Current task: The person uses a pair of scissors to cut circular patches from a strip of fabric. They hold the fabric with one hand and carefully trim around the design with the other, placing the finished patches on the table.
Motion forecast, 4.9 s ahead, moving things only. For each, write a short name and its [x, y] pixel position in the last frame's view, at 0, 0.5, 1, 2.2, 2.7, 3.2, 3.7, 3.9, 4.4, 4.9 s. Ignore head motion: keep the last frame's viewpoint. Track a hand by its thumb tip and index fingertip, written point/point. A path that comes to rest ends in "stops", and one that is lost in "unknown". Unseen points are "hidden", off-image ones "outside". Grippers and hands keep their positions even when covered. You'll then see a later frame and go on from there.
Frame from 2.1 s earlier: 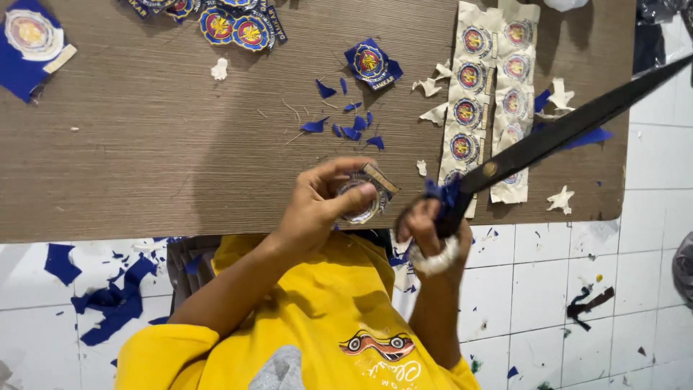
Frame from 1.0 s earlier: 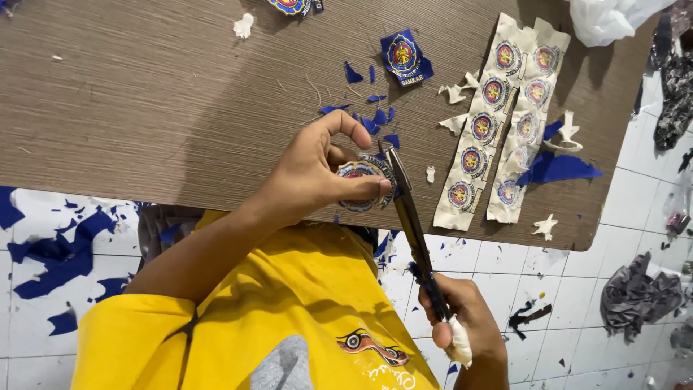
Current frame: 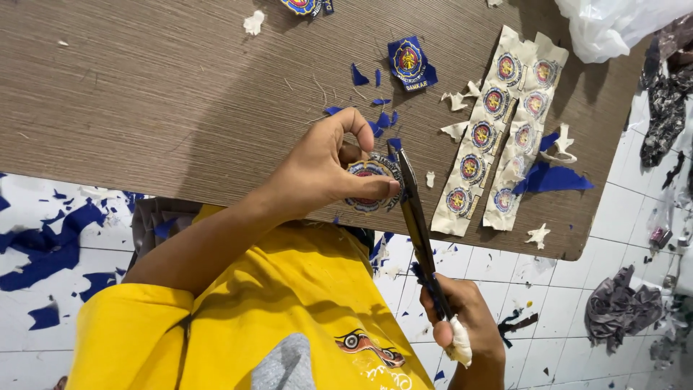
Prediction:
large black scissors: [422, 247] [421, 246] [552, 221] [450, 239] [435, 252] [440, 251] [443, 251] [440, 246] [455, 244] [575, 218]
round embroidered DAMKAR patch: [371, 183] [369, 181] [383, 184] [377, 184] [376, 178] [378, 180] [384, 185] [382, 184] [384, 187] [403, 230]
left hand: [400, 184]/[367, 153] [394, 182]/[363, 151] [400, 186]/[392, 145] [392, 174]/[394, 163] [387, 153]/[396, 153] [391, 153]/[395, 153] [396, 160]/[399, 161] [394, 159]/[401, 158] [389, 160]/[399, 160] [413, 202]/[417, 200]
right hand: [448, 334]/[430, 311] [438, 333]/[431, 311] [433, 253]/[456, 258] [417, 301]/[444, 289] [412, 308]/[459, 328] [415, 308]/[460, 329] [419, 309]/[462, 327] [416, 306]/[462, 321] [450, 306]/[454, 312] [434, 212]/[454, 236]

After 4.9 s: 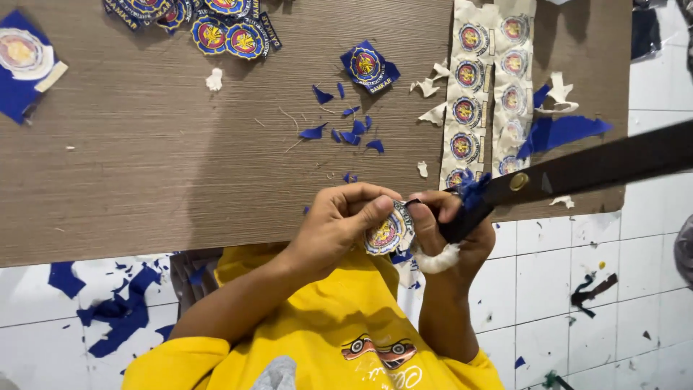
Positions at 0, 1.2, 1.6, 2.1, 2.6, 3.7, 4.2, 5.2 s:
large black scissors: [552, 173] [445, 231] [450, 229] [440, 228] [439, 226] [442, 241] [442, 249] [453, 145]
round embroidered DAMKAR patch: [388, 227] [362, 195] [355, 195] [346, 189] [336, 178] [330, 203] [332, 208] [378, 200]
left hand: [389, 199]/[396, 195] [355, 172]/[365, 166] [352, 177]/[361, 168] [340, 170]/[352, 156] [336, 170]/[340, 154] [341, 184]/[354, 179] [346, 190]/[360, 186] [379, 197]/[370, 171]
right hand: [413, 204]/[438, 221] [431, 281]/[476, 288] [444, 269]/[490, 300] [427, 276]/[471, 284] [427, 274]/[474, 288] [458, 297]/[482, 287] [489, 316]/[491, 303] [384, 223]/[404, 221]

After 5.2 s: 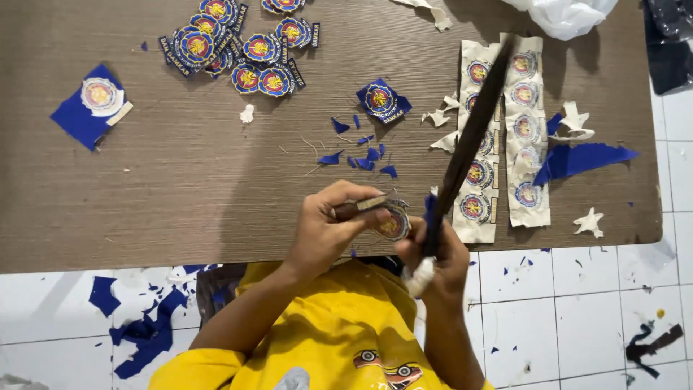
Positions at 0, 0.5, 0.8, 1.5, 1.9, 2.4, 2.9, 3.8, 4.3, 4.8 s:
large black scissors: [459, 168] [490, 170] [453, 174] [461, 138] [428, 141] [403, 247] [377, 233] [378, 237] stops
round embroidered DAMKAR patch: [388, 219] [385, 226] [369, 233] [367, 184] [372, 190] [365, 171] [355, 177] [351, 183] stops
left hand: [387, 214]/[379, 190] [341, 214]/[361, 206] [364, 235]/[358, 221] [381, 223]/[391, 217] [370, 192]/[371, 182] [366, 178]/[360, 166] [362, 172]/[359, 177] [362, 179]/[355, 190] [361, 180]/[355, 190] [359, 179]/[346, 192]
right hand: [394, 242]/[415, 241] [391, 231]/[413, 239] [378, 232]/[393, 237] [384, 200]/[401, 200] [385, 198]/[400, 193] [396, 303]/[382, 305] [374, 285]/[369, 294] [374, 290]/[372, 300] [373, 289]/[375, 302] [379, 292]/[380, 299]

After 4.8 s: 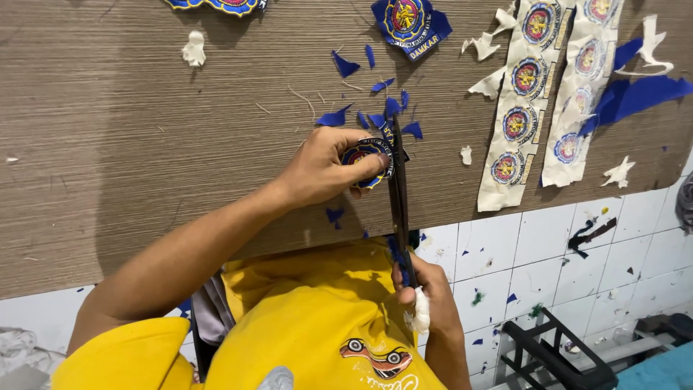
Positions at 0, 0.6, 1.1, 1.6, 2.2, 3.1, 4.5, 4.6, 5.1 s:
large black scissors: [401, 219] [410, 227] [440, 216] [439, 218] [437, 215] [467, 193] [534, 153] [504, 165] [483, 228]
round embroidered DAMKAR patch: [367, 163] [371, 158] [373, 158] [374, 156] [369, 158] [381, 154] [399, 176] [397, 173] [385, 152]
left hand: [384, 157]/[367, 177] [385, 151]/[370, 167] [388, 155]/[385, 161] [386, 153]/[379, 164] [383, 153]/[394, 153] [387, 159]/[386, 147] [387, 172]/[393, 162] [385, 167]/[388, 154] [381, 150]/[381, 137]
right hand: [409, 296]/[399, 284] [431, 308]/[394, 287] [429, 295]/[415, 274] [415, 275]/[447, 279] [414, 280]/[460, 278] [428, 255]/[434, 255] [418, 214]/[441, 224] [419, 232]/[436, 230] [457, 287]/[496, 291]

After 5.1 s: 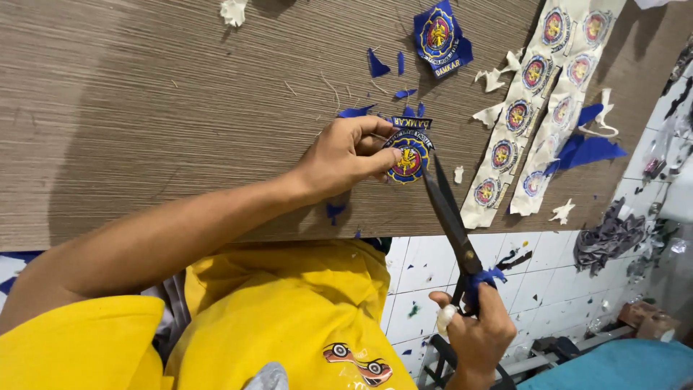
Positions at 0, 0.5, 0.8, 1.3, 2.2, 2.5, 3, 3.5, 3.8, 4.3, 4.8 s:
large black scissors: [461, 244] [467, 242] [492, 203] [513, 111] [438, 115] [454, 101] [439, 76] [444, 68] stops
round embroidered DAMKAR patch: [406, 157] [405, 156] [414, 175] [402, 170] [289, 27] stops
embroidered patch on blue fabric square: [441, 39] [441, 39] [441, 39] [441, 39] [441, 39] [430, 43] [436, 117] [441, 88] [424, 104] [410, 112] [417, 110]
left hand: [400, 155]/[399, 143] [398, 155]/[407, 137] [403, 174]/[402, 156] [368, 86]/[379, 83] [433, 37]/outside [415, 24]/[424, 9] [423, 99]/[415, 98] [401, 40]/[402, 57] [406, 54]/[390, 100] [395, 54]/[395, 63] [411, 120]/[395, 118]
right hand: [433, 296]/[466, 302] [448, 278]/[480, 304] [445, 268]/[449, 259] [418, 172]/[433, 183] [421, 190]/[440, 169] [439, 172]/[446, 153] [414, 166]/[435, 157] [466, 43]/[440, 64] [438, 110]/[432, 119] [431, 82]/[433, 78] [490, 67]/[500, 50]

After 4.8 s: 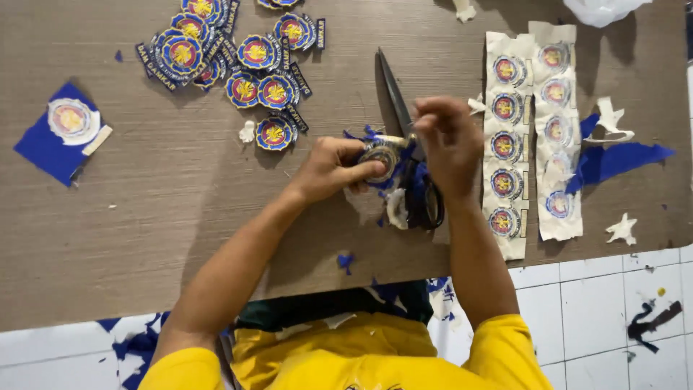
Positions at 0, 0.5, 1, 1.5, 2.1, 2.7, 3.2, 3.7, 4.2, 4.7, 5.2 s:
embroidered patch on blue fabric square: [382, 160] [380, 159] [373, 139] [371, 145] [371, 161] [377, 138] [376, 151] [386, 183] [381, 151] [381, 147] [376, 152]
left hand: [381, 169]/[370, 172] [382, 159]/[384, 159] [332, 115]/[347, 116] [363, 147]/[361, 126] [371, 156]/[378, 157] [384, 164]/[372, 143] [367, 144]/[365, 146] [377, 173]/[378, 172] [367, 145]/[374, 144] [361, 139]/[371, 135] [373, 150]/[374, 133]
right hand: [417, 115]/[424, 102] [379, 161]/[387, 146] [397, 137]/[389, 148] [425, 124]/[414, 124] [384, 155]/[381, 158] [386, 147]/[401, 137] [385, 147]/[399, 145] [388, 151]/[389, 152] [363, 173]/[369, 142] [379, 145]/[387, 125] [397, 131]/[403, 128]

